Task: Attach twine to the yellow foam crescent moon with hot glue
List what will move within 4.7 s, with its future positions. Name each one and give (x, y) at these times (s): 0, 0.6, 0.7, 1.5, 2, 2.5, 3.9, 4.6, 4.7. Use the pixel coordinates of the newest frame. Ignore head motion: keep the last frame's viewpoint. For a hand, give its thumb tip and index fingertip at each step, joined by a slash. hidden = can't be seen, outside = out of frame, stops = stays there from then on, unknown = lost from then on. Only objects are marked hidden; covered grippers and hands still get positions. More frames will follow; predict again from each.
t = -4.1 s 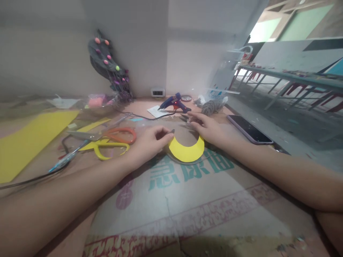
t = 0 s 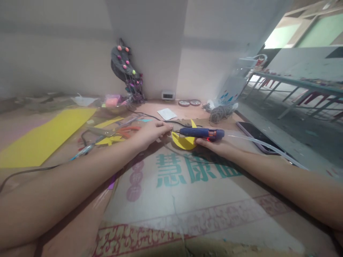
yellow foam crescent moon: (187, 143) (188, 144) (188, 144) (188, 144) (188, 143) (188, 143) (190, 133) stops
blue hot glue gun: (203, 133) (203, 133) (202, 134) (202, 134) (202, 133) (202, 132) (184, 106) stops
length of twine: (173, 151) (174, 151) (173, 151) (173, 151) (173, 150) (173, 150) (173, 149) (182, 136) (186, 133)
right hand: (193, 139)/(192, 135) (194, 139)/(197, 140) (194, 139)/(196, 140) (193, 139)/(193, 136) (194, 138)/(194, 137) (195, 137)/(199, 140) (201, 109)/(202, 112) (194, 133)/(193, 136) (201, 123)/(198, 125)

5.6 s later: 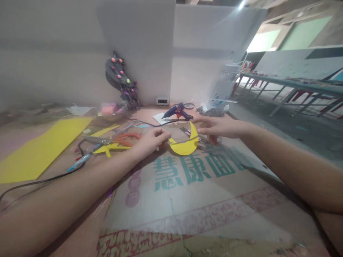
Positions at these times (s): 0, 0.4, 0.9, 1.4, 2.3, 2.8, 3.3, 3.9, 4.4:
yellow foam crescent moon: (189, 147) (193, 142) (194, 146) (199, 157) (201, 149) (202, 149) (204, 149) (195, 129) (198, 125)
length of twine: (185, 141) (188, 134) (186, 131) (188, 129) (174, 138) (177, 145) (178, 144) (173, 133) (174, 138)
left hand: (171, 134)/(166, 140) (172, 135)/(166, 142) (176, 139)/(170, 146) (176, 141)/(170, 148) (173, 137)/(169, 143) (176, 139)/(171, 146) (177, 142)/(174, 148) (170, 132)/(165, 139) (172, 133)/(170, 142)
right hand: (196, 131)/(190, 123) (198, 128)/(200, 131) (201, 114)/(199, 115) (204, 109)/(203, 109) (181, 140)/(175, 133) (176, 146)/(182, 145) (177, 143)/(181, 143) (186, 142)/(181, 132) (182, 142)/(189, 150)

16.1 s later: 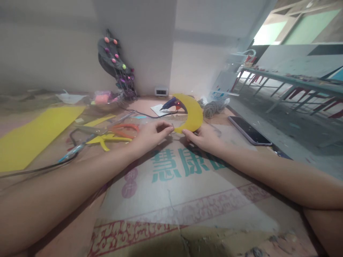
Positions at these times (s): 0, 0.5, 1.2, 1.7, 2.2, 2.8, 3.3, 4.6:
yellow foam crescent moon: (195, 114) (193, 115) (187, 124) (189, 126) (182, 153) (181, 161) (174, 158) (174, 149)
length of twine: (174, 129) (174, 129) (174, 131) (174, 130) (174, 127) (178, 133) (178, 139) (170, 147)
left hand: (174, 128)/(173, 130) (174, 129)/(172, 134) (173, 126)/(170, 134) (173, 126)/(170, 137) (173, 126)/(169, 132) (177, 132)/(173, 137) (174, 130)/(170, 135) (170, 123)/(166, 130)
right hand: (183, 131)/(187, 138) (182, 132)/(186, 140) (182, 135)/(178, 134) (185, 131)/(181, 129) (184, 136)/(181, 130) (181, 135)/(174, 132) (181, 141)/(180, 143) (203, 143)/(200, 138)

